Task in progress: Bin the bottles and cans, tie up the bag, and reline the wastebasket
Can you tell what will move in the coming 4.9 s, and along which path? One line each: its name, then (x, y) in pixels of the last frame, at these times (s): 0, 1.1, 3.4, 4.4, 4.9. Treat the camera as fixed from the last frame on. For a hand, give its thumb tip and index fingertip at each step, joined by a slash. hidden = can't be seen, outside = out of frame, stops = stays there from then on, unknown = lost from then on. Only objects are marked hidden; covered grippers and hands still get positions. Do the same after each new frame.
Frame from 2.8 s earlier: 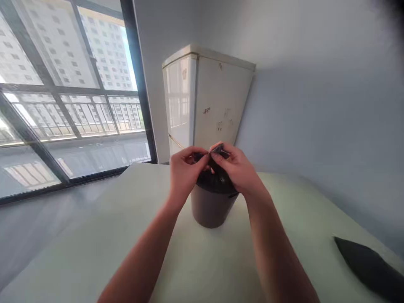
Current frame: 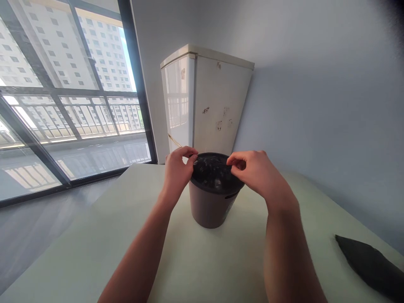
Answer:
brown plastic wastebasket: (212, 197) (212, 197) (220, 192) stops
filled black trash bag: (212, 172) (211, 170) (345, 227) (371, 259) (371, 259)
empty black bin liner: (372, 266) (372, 266) (372, 266) (372, 266) (343, 182)
left hand: (194, 156)/(198, 155) (187, 157)/(193, 157) (194, 167)/(200, 159) stops
right hand: (238, 170)/(229, 170) (226, 161)/(217, 162) (390, 196)/(400, 197) unknown

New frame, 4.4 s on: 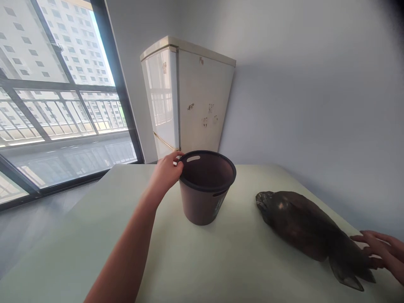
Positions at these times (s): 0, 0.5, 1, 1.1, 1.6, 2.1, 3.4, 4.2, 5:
brown plastic wastebasket: (205, 188) (206, 188) (200, 208) stops
empty black bin liner: (357, 258) (309, 160) (285, 110) (245, 100) (192, 158) (196, 147) (194, 170) (216, 188) (221, 172)
left hand: (181, 166)/(186, 157) (181, 165)/(186, 157) (201, 162)/(197, 140) (210, 170)/(201, 138) (186, 154)/(189, 147) (180, 165)/(186, 138) (182, 154)/(183, 146) (178, 154)/(181, 149) (166, 143)/(162, 131)

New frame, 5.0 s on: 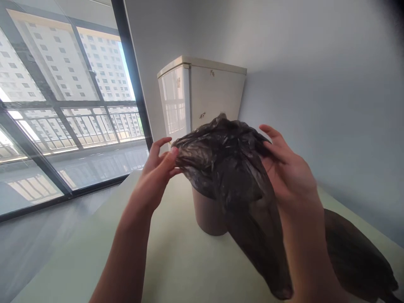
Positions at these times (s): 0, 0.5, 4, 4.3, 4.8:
empty black bin liner: (234, 181) (222, 187) (214, 182) (217, 172) (218, 179)
left hand: (181, 153)/(177, 141) (177, 151)/(177, 143) (173, 178)/(185, 167) (179, 179)/(186, 171) (185, 176)/(189, 173)
right hand: (264, 142)/(262, 128) (247, 156)/(249, 136) unknown

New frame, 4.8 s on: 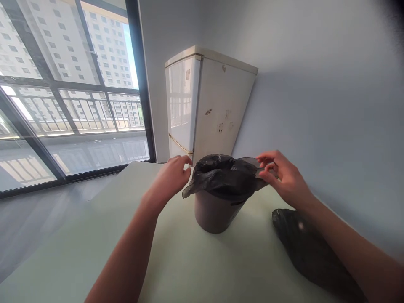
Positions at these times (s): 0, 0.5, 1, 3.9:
empty black bin liner: (224, 177) (223, 177) (224, 181) (218, 190)
left hand: (190, 170)/(193, 168) (205, 163)/(197, 177) (205, 195)/(207, 169) (193, 190)/(197, 182)
right hand: (255, 170)/(253, 163) (260, 190)/(259, 172) (250, 216)/(240, 222) unknown

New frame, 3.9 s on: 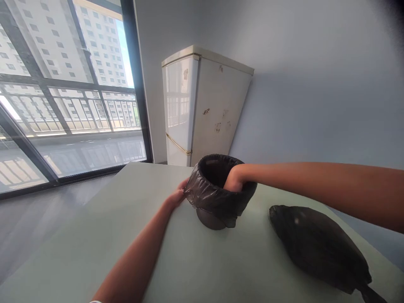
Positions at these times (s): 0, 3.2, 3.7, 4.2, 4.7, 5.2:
brown plastic wastebasket: (217, 206) (287, 186) stops
filled black trash bag: (317, 246) hidden (224, 208) (232, 206) (232, 194) (232, 198)
empty black bin liner: (218, 189) (292, 169) stops
left hand: (193, 189)/(197, 181) (209, 206)/(206, 212) (201, 198)/(204, 194) (203, 201)/(208, 197) (212, 216)/(214, 203) (211, 210)/(211, 209)

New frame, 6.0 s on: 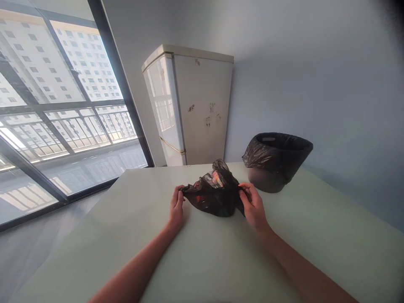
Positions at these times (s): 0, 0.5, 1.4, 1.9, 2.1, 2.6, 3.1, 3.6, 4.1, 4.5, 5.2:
filled black trash bag: (215, 191) (216, 192) (214, 196) (215, 196) (214, 193) (218, 197) (223, 194) (220, 196) (224, 198) (224, 199) (227, 201)
left hand: (183, 192)/(186, 191) (178, 190)/(181, 199) (191, 208)/(195, 187) (186, 204)/(196, 197) (187, 202)/(190, 186) (187, 205)/(195, 198) (193, 201)/(188, 186) (194, 212)/(190, 186) (193, 213)/(189, 187) (196, 208)/(192, 185) (197, 205)/(194, 186)
right hand: (240, 190)/(239, 189) (253, 187)/(252, 186) (235, 194)/(237, 189) (245, 206)/(237, 196) (222, 213)/(211, 206) (242, 199)/(247, 206) (251, 193)/(250, 187) (234, 208)/(223, 209) (243, 199)/(243, 201) (239, 195)/(240, 197) (231, 211)/(224, 204)

